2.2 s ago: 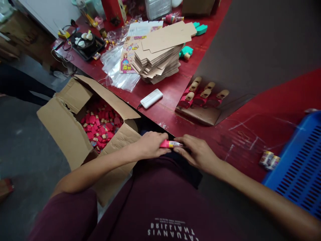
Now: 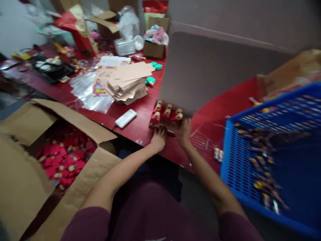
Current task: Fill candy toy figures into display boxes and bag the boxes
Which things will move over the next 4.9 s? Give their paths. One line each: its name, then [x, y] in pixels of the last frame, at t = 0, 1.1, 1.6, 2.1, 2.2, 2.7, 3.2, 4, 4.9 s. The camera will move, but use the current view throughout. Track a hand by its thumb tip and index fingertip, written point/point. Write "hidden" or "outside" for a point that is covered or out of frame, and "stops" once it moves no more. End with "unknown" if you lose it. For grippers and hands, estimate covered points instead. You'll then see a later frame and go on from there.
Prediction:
green candy toy figure: hidden hidden hidden [138, 102] [136, 108] [148, 124] [149, 124] [151, 130] [162, 150]
candy tube with yellow tip: hidden hidden hidden [182, 132] [164, 133] [160, 140] [158, 139] [156, 146] [164, 166]
right hand: [172, 120]/[175, 118] [215, 130]/[213, 128] [259, 135]/[257, 137] [183, 133]/[181, 131] [163, 135]/[164, 130] [155, 142]/[161, 133] [155, 142]/[158, 134] [158, 140]/[149, 149] [162, 151]/[162, 146]

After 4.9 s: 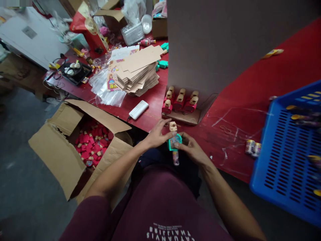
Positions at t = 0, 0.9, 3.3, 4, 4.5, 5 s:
green candy toy figure: [175, 141] [177, 113] [176, 109] stops
red candy toy figure: hidden hidden hidden [135, 139] [137, 137] [141, 137]
candy tube with yellow tip: hidden hidden [222, 121] [152, 147] [154, 145] [158, 146]
left hand: [174, 132]/[173, 121] [165, 125]/[165, 119] unknown
right hand: [174, 142]/[174, 137] [175, 115]/[177, 111] [224, 116]/[228, 115] [152, 149]/[149, 144] [150, 145]/[150, 145] [152, 148]/[151, 144]

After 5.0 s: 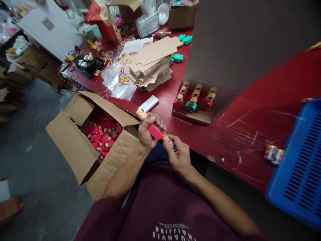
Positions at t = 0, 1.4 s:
red candy toy figure: [154, 131] [207, 116]
candy tube with yellow tip: [170, 142] [193, 116]
left hand: [156, 118]/[154, 121] [183, 124]/[182, 114]
right hand: [164, 143]/[163, 139] [202, 119]/[205, 116]

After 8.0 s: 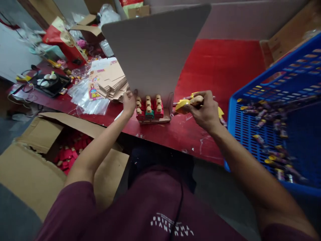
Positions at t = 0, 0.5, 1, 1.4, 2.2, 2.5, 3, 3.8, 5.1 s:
yellow candy toy figure: [184, 104] [165, 103] [166, 100] [169, 98] hidden hidden hidden hidden [166, 100]
yellow candy toy figure: hidden [190, 100] [190, 100] [190, 100] [201, 105] [172, 110] [170, 109] stops
yellow candy toy figure: [203, 102] [203, 102] [203, 102] [203, 102] [203, 102] [203, 102] [203, 102] [203, 100] [181, 149]
left hand: [134, 89]/[134, 94] [162, 106]/[165, 99] [162, 107]/[162, 96] [161, 107]/[163, 97] [168, 103]/[174, 95] [165, 104]/[171, 98] [160, 104]/[172, 95] [168, 106]/[172, 98] [172, 140]/[172, 142]
right hand: [185, 105]/[193, 96] [169, 105]/[167, 102] [168, 103]/[167, 96] [171, 99]/[171, 93] [202, 106]/[203, 105] [174, 110]/[176, 108] [163, 106]/[161, 104] [195, 101]/[206, 99] [183, 143]/[184, 144]

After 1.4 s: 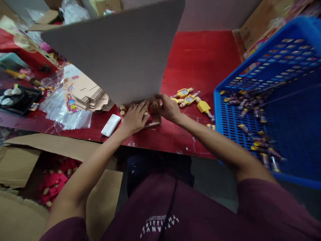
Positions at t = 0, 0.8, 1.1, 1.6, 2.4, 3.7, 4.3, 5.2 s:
yellow candy toy figure: [176, 101] [189, 106] [160, 115] [159, 113] [157, 111] stops
yellow candy toy figure: [189, 100] [189, 100] [189, 100] [189, 100] [190, 98] [175, 159] [161, 124] [158, 123]
left hand: [149, 114]/[150, 103] [156, 110]/[161, 100] [153, 110]/[158, 102] [148, 111]/[158, 100] [155, 112]/[159, 103] [166, 146]/[166, 147] [149, 165]/[145, 165] [115, 114]/[114, 111]
right hand: [158, 103]/[157, 97] [190, 109]/[191, 106] [162, 115]/[164, 112] [151, 112]/[149, 109] [183, 100]/[193, 97] [176, 154]/[178, 152] [163, 127]/[163, 121] [161, 124]/[158, 120]

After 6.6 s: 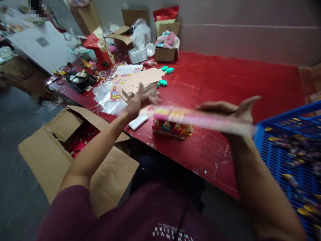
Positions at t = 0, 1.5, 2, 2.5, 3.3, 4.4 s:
cardboard display box with tall lid: [173, 126] [173, 121] [172, 119] [177, 123] [180, 128] [180, 128]
clear plastic bag: [108, 98] [108, 98] [108, 98] [108, 98] [108, 87] [222, 98]
left hand: [140, 78]/[159, 92] [159, 128]/[156, 118] [158, 127]/[160, 119] [124, 110]/[125, 110] [96, 67]/[98, 72] [175, 96]/[167, 89]
right hand: [257, 95]/[210, 94] [175, 125]/[180, 109] [176, 127]/[174, 111] [167, 125]/[168, 109] [174, 123]/[172, 109] [231, 107]/[227, 107]

